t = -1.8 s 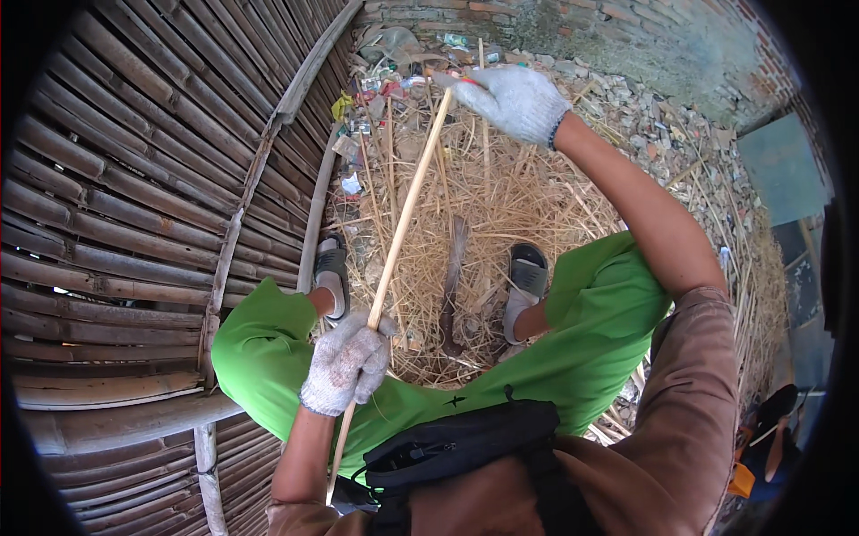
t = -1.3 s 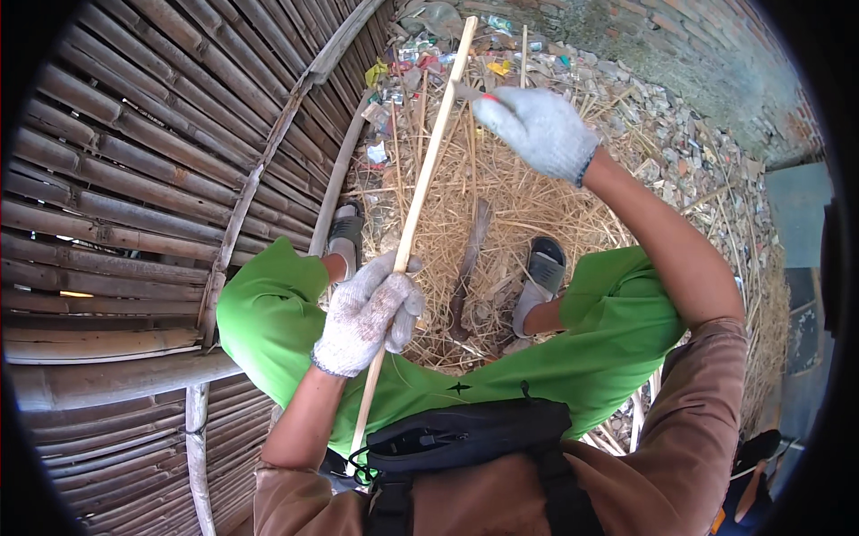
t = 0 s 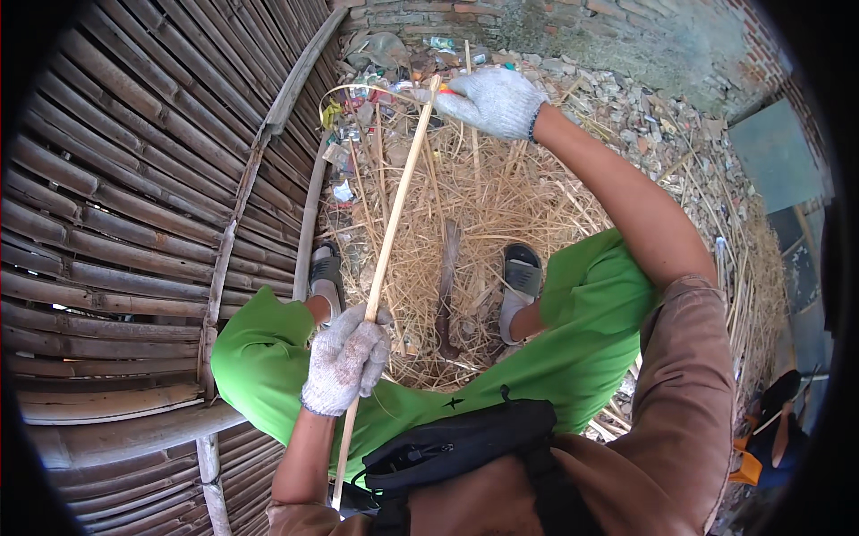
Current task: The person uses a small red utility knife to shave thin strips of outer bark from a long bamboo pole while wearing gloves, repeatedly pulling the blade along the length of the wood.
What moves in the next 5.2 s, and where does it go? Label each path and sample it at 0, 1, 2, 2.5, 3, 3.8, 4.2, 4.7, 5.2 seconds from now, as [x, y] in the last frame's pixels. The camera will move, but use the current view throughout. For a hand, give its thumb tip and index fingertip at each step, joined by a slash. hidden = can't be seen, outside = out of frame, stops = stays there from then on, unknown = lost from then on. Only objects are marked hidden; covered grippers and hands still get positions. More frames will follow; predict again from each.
long pale bamboo strip: [377, 289] [370, 278] [384, 294] [376, 276] [377, 269] [399, 281] [389, 265] [387, 269] [375, 287]
small red utility knife: [442, 91] [391, 243] [444, 116] [468, 80] [393, 261] [480, 67] [469, 78] [404, 195] [401, 230]
left hand: [372, 320]/[385, 320] [364, 288]/[382, 274] [379, 321]/[393, 312] [374, 310]/[385, 294] [380, 294]/[391, 285] [389, 329]/[399, 313] [387, 309]/[401, 296] [387, 270]/[409, 275] [372, 275]/[399, 284]
right hand: [438, 92]/[461, 94] [391, 261]/[426, 243] [437, 128]/[463, 126] [463, 91]/[474, 86] [394, 276]/[425, 258] [468, 79]/[497, 92] [452, 89]/[473, 98] [392, 217]/[423, 202] [396, 245]/[426, 224]

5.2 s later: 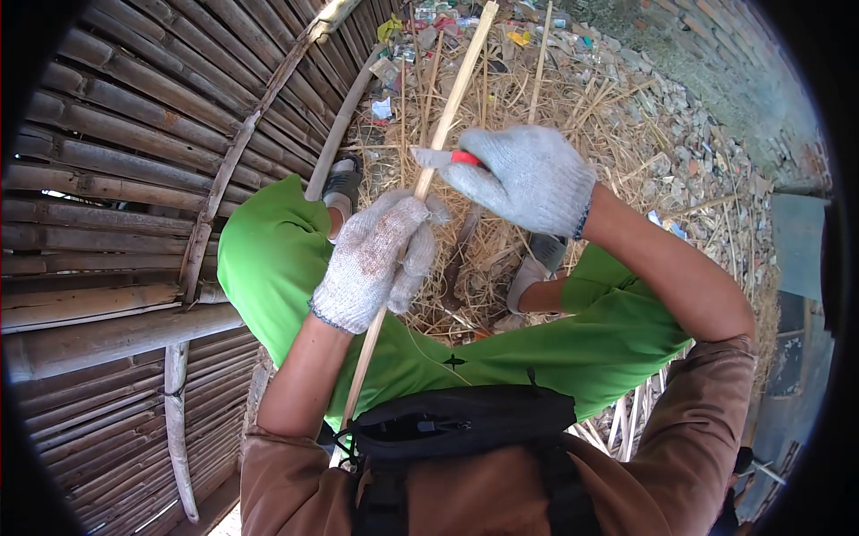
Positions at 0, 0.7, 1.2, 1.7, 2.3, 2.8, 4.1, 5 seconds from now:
long pale bamboo strip: [413, 214] [406, 220] [403, 223] [405, 222] [398, 232] [399, 221] [409, 225] [405, 225]
small red utility knife: [458, 158] [470, 124] [444, 158] [437, 185] [527, 60] [436, 183] [456, 156] [535, 42]
left hand: [415, 199]/[441, 218] [404, 213]/[431, 235] [404, 214]/[428, 234] [406, 215]/[429, 234] [390, 225]/[416, 247] [393, 219]/[421, 242] [410, 223]/[432, 239] [401, 233]/[426, 249]
right hand: [449, 173]/[485, 161] [460, 139]/[494, 139] [440, 171]/[478, 162] [433, 207]/[466, 190] [501, 75]/[535, 93] [431, 203]/[463, 185] [446, 170]/[482, 166] [518, 58]/[538, 71]

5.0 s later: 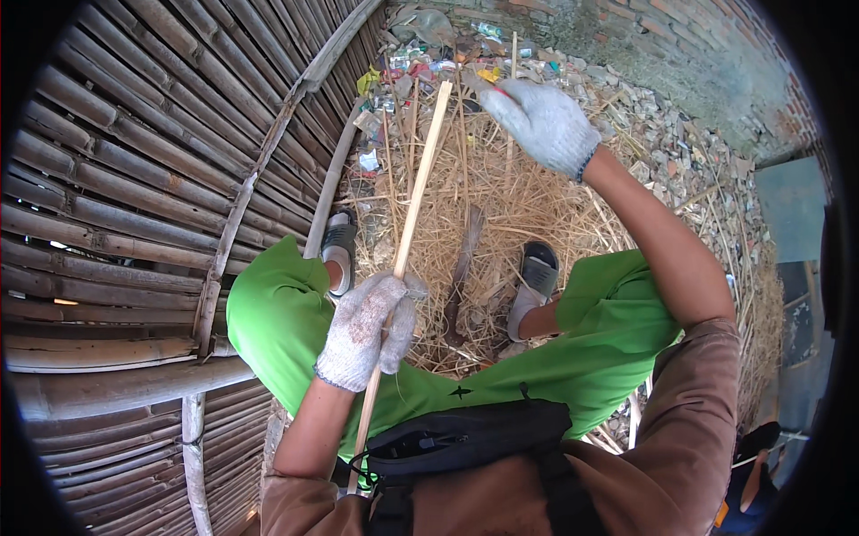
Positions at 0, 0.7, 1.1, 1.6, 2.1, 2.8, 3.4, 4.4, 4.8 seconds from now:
long pale bamboo strip: [399, 273] [408, 279] [400, 274] [364, 258] [348, 271] [386, 263] [404, 264] [396, 262] [411, 264]
small red utility knife: [494, 88] [528, 71] [441, 167] [400, 160] [366, 216] [417, 146] [451, 146] [424, 222] [475, 122]
left hand: [396, 281]/[420, 292] [408, 289]/[426, 294] [399, 286]/[414, 285] [358, 286]/[373, 273] [340, 286]/[354, 269] [384, 274]/[389, 260] [403, 270]/[405, 248] [394, 286]/[406, 282] [402, 307]/[413, 302]
right hand: [480, 107]/[501, 113] [510, 81]/[535, 93] [415, 182]/[449, 186] [371, 186]/[396, 199] [359, 236]/[389, 217] [397, 165]/[432, 161] [428, 171]/[464, 182] [418, 234]/[452, 224] [462, 134]/[495, 145]

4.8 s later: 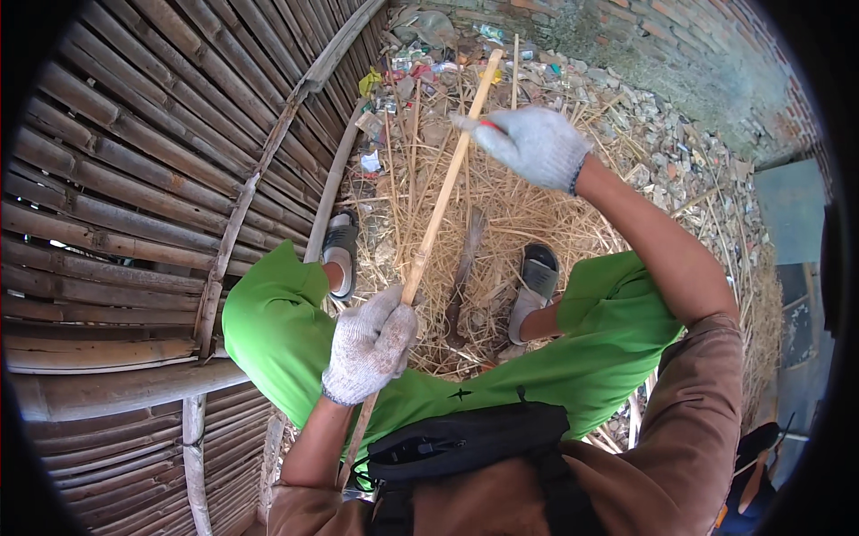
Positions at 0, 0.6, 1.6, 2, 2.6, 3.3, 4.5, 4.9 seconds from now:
long pale bamboo strip: [419, 265] [408, 254] [416, 271] [430, 265] [407, 291] [396, 290] [398, 296] [398, 300]
small red utility knife: [483, 125] [441, 205] [534, 67] [576, 94] [481, 116] [528, 87] [458, 136] [490, 96]
left hand: [409, 308]/[419, 303] [399, 302]/[407, 292] [397, 335]/[407, 332] [399, 333]/[411, 328] [417, 274]/[429, 261] [400, 289]/[413, 275] [399, 302]/[415, 295] [400, 309]/[416, 305]
right hand: [470, 136]/[502, 147] [437, 229]/[462, 210] [530, 62]/[549, 82] [557, 56]/[543, 77] [464, 128]/[485, 105] [531, 85]/[543, 100] [449, 153]/[471, 150] [491, 108]/[517, 112]

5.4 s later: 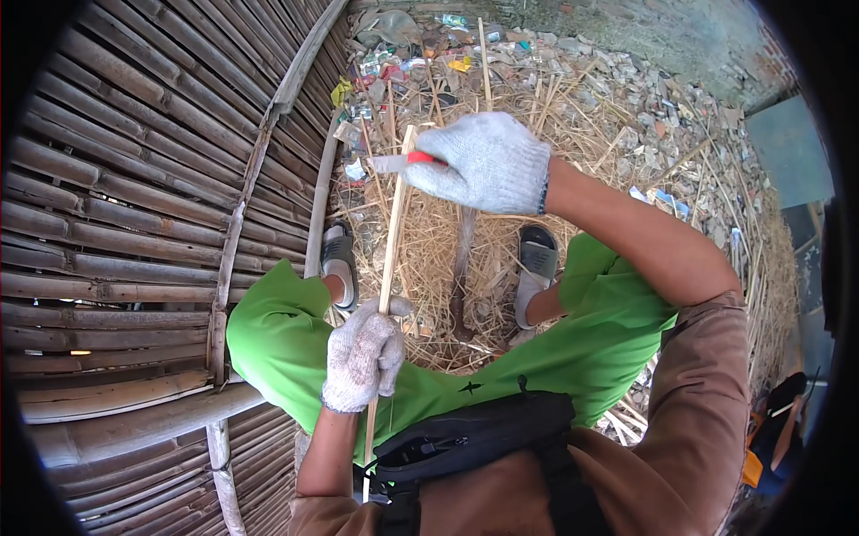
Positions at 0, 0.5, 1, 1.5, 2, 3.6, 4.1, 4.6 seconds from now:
small red utility knife: [415, 158] [503, 49] [427, 135] [417, 180] [429, 142] [438, 124] [416, 167] [446, 63]
left hand: [383, 313]/[404, 311] [371, 325]/[402, 325] [376, 319]/[403, 319] [383, 316]/[398, 311] [383, 315]/[395, 301] [388, 325]/[406, 318] [379, 317]/[401, 305] [370, 322]/[396, 319]
right hand: [408, 175]/[440, 163] [493, 59]/[510, 59] [424, 143]/[459, 136] [407, 189]/[448, 180] [423, 149]/[459, 150] [430, 148]/[463, 137] [411, 188]/[437, 174] [438, 82]/[469, 83]

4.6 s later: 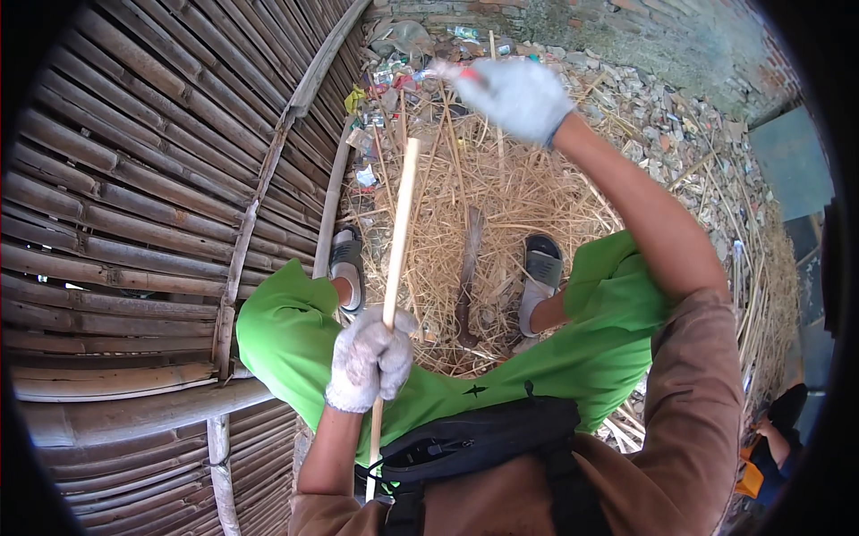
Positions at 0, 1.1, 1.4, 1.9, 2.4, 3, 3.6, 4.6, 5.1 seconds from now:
small red utility knife: [466, 74] [444, 149] [443, 153] [429, 174] [434, 163] [447, 147] [497, 66] [422, 192] [420, 196]
left hand: [383, 317]/[408, 316] [399, 316]/[409, 314] [405, 317]/[407, 311] [402, 316]/[408, 305] [397, 316]/[419, 320] [386, 314]/[409, 326] [395, 322]/[415, 329] [393, 316]/[409, 305] [393, 312]/[403, 301]
right hand: [458, 91]/[486, 94] [438, 160]/[466, 156] [441, 155]/[475, 152] [425, 189]/[449, 179] [431, 176]/[458, 170] [444, 151]/[473, 153] [477, 74]/[505, 87] [419, 207]/[449, 191] [416, 214]/[441, 196]

